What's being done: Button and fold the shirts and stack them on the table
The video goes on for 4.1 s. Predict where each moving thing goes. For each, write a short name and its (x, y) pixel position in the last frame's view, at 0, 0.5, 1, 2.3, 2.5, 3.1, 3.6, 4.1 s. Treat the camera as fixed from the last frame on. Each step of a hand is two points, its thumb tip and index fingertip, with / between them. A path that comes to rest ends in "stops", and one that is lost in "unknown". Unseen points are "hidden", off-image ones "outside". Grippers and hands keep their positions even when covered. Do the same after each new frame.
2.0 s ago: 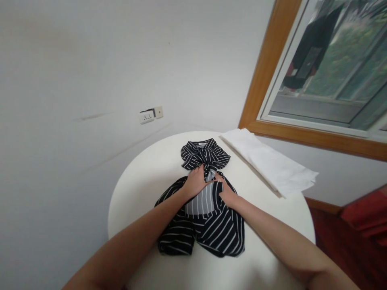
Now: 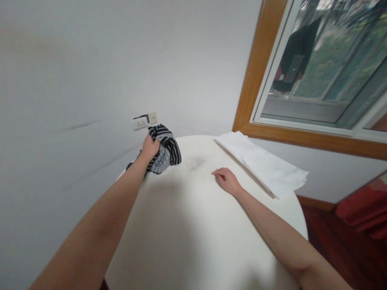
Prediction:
black and white striped shirt: (161, 151) (160, 159) (156, 161) (151, 161) stops
white short-sleeved shirt: (262, 164) (262, 164) (262, 164) (264, 163) (263, 162) (248, 167) (251, 191) (247, 193)
left hand: (158, 138)/(156, 132) (159, 157)/(154, 141) (165, 161)/(160, 157) (193, 174)/(194, 166) (193, 173)/(194, 167) (191, 171)/(193, 164) (199, 183)/(200, 172) (194, 177)/(188, 173)
right hand: (219, 176)/(212, 175) (219, 176)/(212, 176) (219, 177)/(212, 177) (249, 164)/(248, 162) (255, 159)/(253, 154) (250, 173)/(246, 176) (251, 190)/(250, 193) (233, 175)/(241, 173)

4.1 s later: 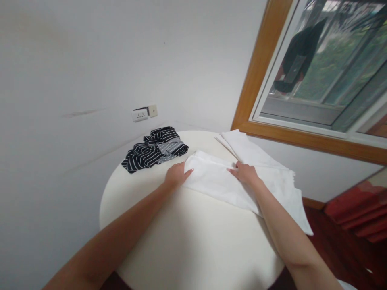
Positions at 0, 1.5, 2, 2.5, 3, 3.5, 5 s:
white short-sleeved shirt: (242, 185) (219, 174) (217, 173) (225, 191) (224, 195) (221, 201) (210, 216)
left hand: (192, 169)/(186, 166) (173, 162)/(174, 152) (171, 153)/(173, 149) (187, 164)/(191, 167) (190, 187)/(194, 174) (187, 173)/(191, 174) (196, 180)/(196, 173)
right hand: (229, 169)/(237, 167) (209, 161)/(213, 159) (213, 161)/(213, 158) (225, 254)/(205, 241) (225, 190)/(218, 177) (238, 171)/(240, 174) (213, 171)/(209, 169)

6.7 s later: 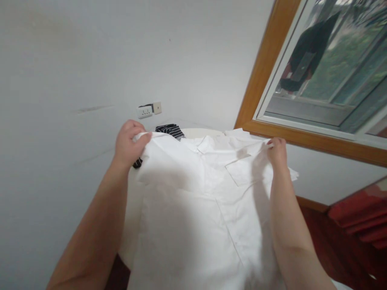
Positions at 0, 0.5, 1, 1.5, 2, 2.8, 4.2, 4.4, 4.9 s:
left hand: (150, 134)/(146, 138) (181, 140)/(182, 131) (200, 170)/(200, 162) (198, 163)/(201, 162) (197, 160)/(202, 155) (198, 160)/(204, 157) (203, 159)/(202, 158) stops
right hand: (271, 149)/(267, 144) (244, 146)/(238, 141) (208, 172)/(209, 164) (211, 169)/(211, 167) (204, 159)/(204, 154) (207, 159)/(206, 157) (205, 159)/(204, 158) stops

